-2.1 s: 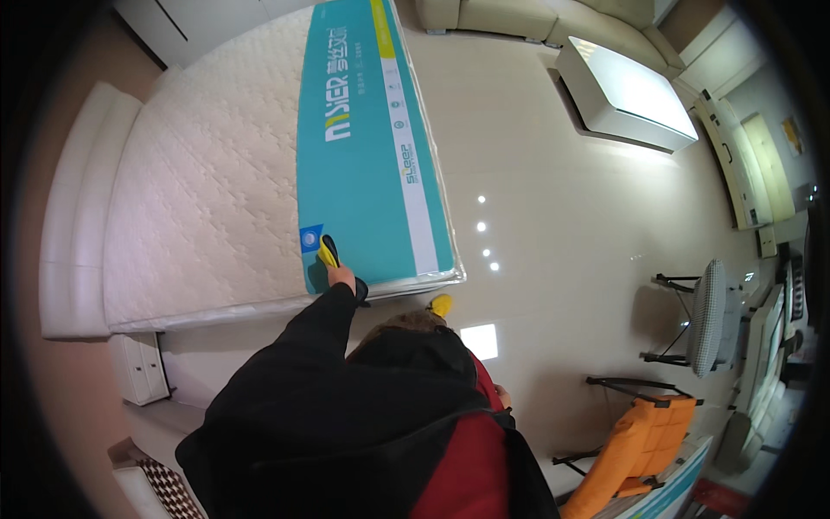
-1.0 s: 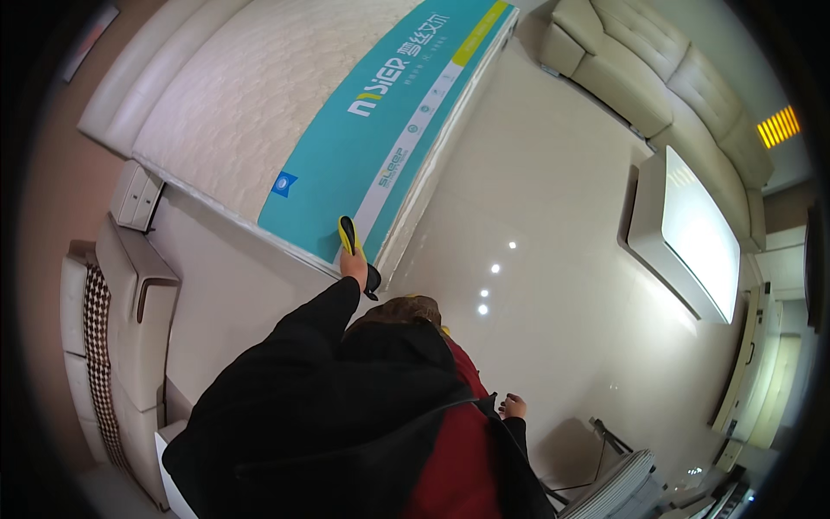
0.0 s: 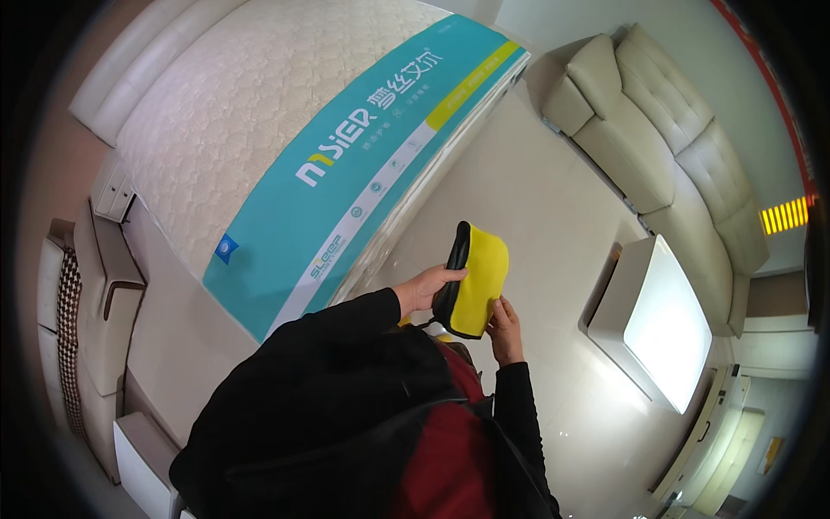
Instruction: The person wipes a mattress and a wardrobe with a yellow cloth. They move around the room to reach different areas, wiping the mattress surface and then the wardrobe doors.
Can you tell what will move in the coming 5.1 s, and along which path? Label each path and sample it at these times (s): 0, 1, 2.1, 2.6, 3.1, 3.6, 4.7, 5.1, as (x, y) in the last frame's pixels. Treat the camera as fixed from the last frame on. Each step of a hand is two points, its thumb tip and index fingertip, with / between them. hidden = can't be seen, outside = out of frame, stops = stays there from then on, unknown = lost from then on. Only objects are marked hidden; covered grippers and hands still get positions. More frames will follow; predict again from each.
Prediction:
yellow cloth with black trim: (475, 279) (542, 180) (556, 92) (565, 78) (566, 35) (529, 12) outside outside
left hand: (467, 268)/(477, 272) (522, 183)/(524, 180) (536, 81)/(540, 89) (547, 68)/(549, 75) (547, 38)/(543, 37) (527, 11)/(523, 16) outside outside
right hand: (499, 299)/(490, 291) (557, 168)/(550, 166) (567, 83)/(558, 85) (576, 68)/(566, 70) (575, 33)/(568, 34) (532, 13)/(526, 15) outside outside

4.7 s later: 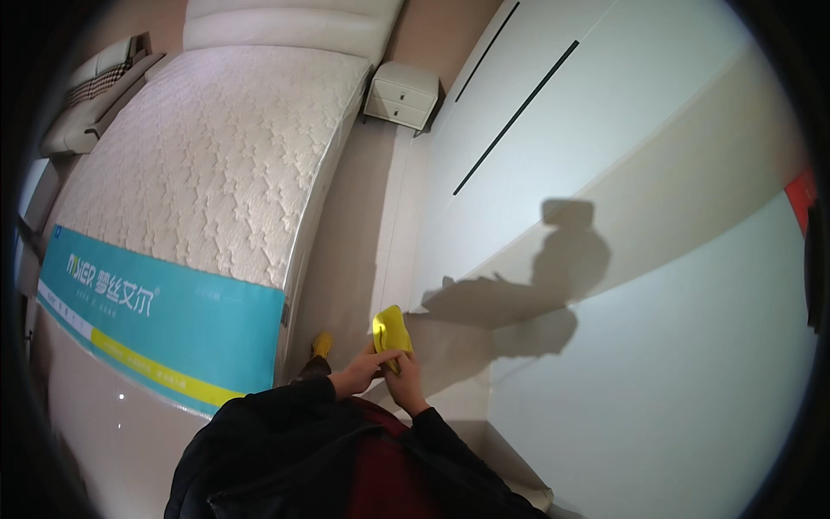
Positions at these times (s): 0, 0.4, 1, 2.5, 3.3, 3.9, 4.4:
yellow cloth with black trim: (392, 336) (399, 262) (652, 78) (578, 99) (570, 107) (594, 35) (541, 84)
left hand: (393, 349)/(395, 341) (391, 264)/(398, 258) (386, 190)/(393, 190) (445, 138)/(448, 142) (437, 138)/(440, 140) (428, 130)/(431, 133) (406, 119)/(411, 122)
right hand: (384, 365)/(388, 353) (396, 275)/(400, 265) (618, 91)/(626, 77) (561, 111)/(567, 95) (549, 113)/(561, 106) (585, 51)/(582, 36) (532, 93)/(533, 86)

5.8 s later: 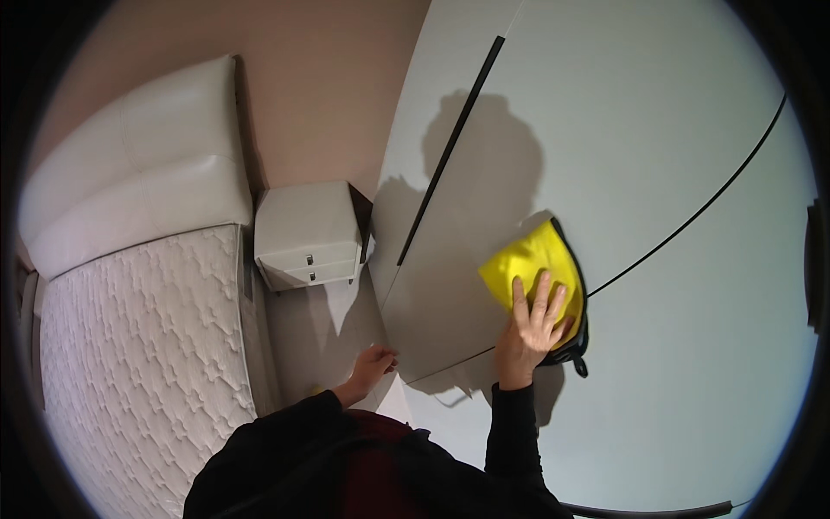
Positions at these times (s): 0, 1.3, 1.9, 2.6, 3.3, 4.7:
yellow cloth with black trim: (536, 283) (485, 231) (577, 159) (467, 312) (465, 318) (592, 358)
left hand: (390, 354)/(396, 354) (394, 272)/(399, 276) (421, 261)/(428, 261) (413, 261)/(418, 261) (418, 275)/(425, 278) (438, 326)/(442, 332)
right hand: (525, 310)/(522, 280) (478, 257)/(471, 232) (556, 190)/(547, 145) (462, 332)/(459, 314) (460, 337)/(459, 317) (556, 372)/(571, 339)

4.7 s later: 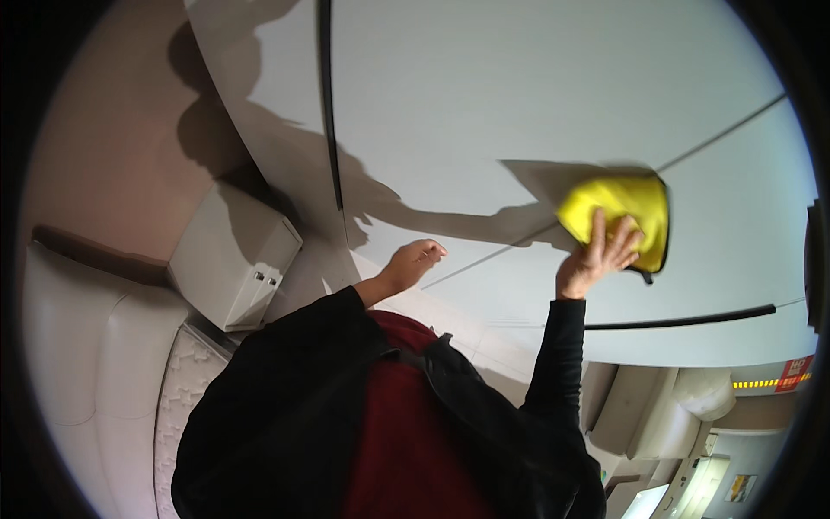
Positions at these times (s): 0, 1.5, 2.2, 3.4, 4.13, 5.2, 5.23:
yellow cloth with black trim: (619, 218) hidden hidden (266, 88) (355, 105) (307, 145) (301, 141)
right hand: (588, 241)/(593, 210) (370, 200)/(366, 174) (377, 206)/(372, 182) (389, 237)/(384, 219) (378, 241)/(371, 225) (389, 279)/(388, 264) (389, 281)/(388, 266)

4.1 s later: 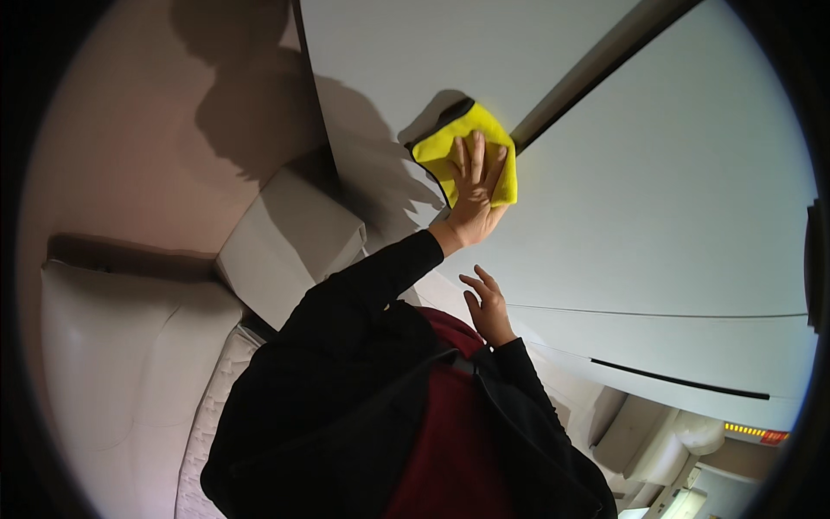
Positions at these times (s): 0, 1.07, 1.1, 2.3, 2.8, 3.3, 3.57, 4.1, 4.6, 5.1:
yellow cloth with black trim: (467, 156) (384, 156) (377, 151) (470, 205) (502, 225) (700, 123) hidden hidden (728, 331) (683, 319)
left hand: (515, 194)/(504, 148) (365, 126)/(378, 133) (359, 118)/(372, 124) (480, 185)/(464, 172) (503, 190)/(499, 192) (742, 183)/(741, 106) unknown
right hand: (467, 294)/(462, 277) (467, 320)/(467, 305) (466, 321)/(466, 306) (495, 367)/(499, 354) (500, 377)/(504, 364) (492, 360)/(494, 348) (495, 360)/(498, 348) (502, 363)/(507, 353) (507, 368)/(514, 358) (611, 380)/(631, 372)

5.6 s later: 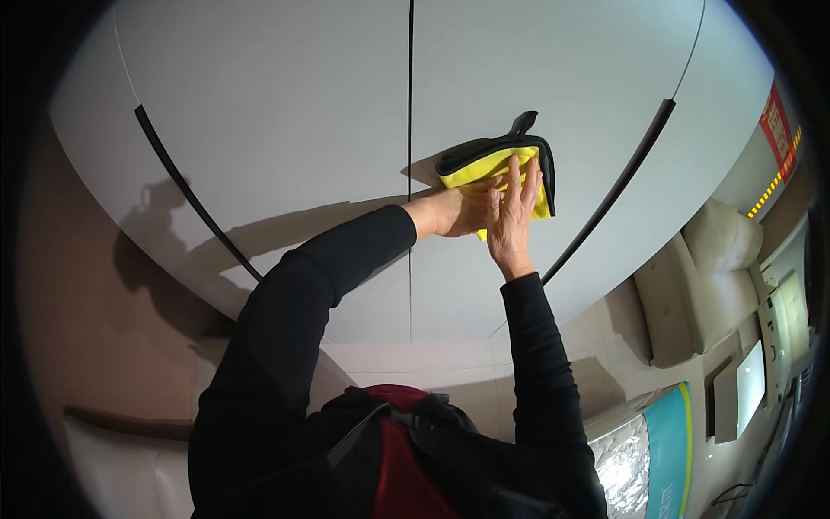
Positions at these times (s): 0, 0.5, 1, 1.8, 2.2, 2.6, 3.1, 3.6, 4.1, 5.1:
yellow cloth with black trim: (501, 176) (496, 176) (535, 72) (567, 99) (546, 206) (541, 231) (567, 190) (433, 262) (420, 260) (316, 241)
left hand: (488, 224)/(511, 210) (452, 227)/(453, 223) (414, 247)/(416, 243) (401, 290)/(403, 288) (387, 310)/(390, 307) (375, 322)/(377, 320) (370, 328)/(372, 325) (357, 338)/(359, 333) (324, 354)/(326, 350) (269, 353)/(272, 350)
right hand: (491, 189)/(513, 157) (457, 186)/(482, 154) (486, 79)/(501, 36) (533, 82)/(579, 62) (548, 187)/(580, 193) (560, 211)/(577, 222) (570, 167)/(602, 171) (454, 256)/(450, 257) (417, 252)/(408, 250) (307, 242)/(297, 242)

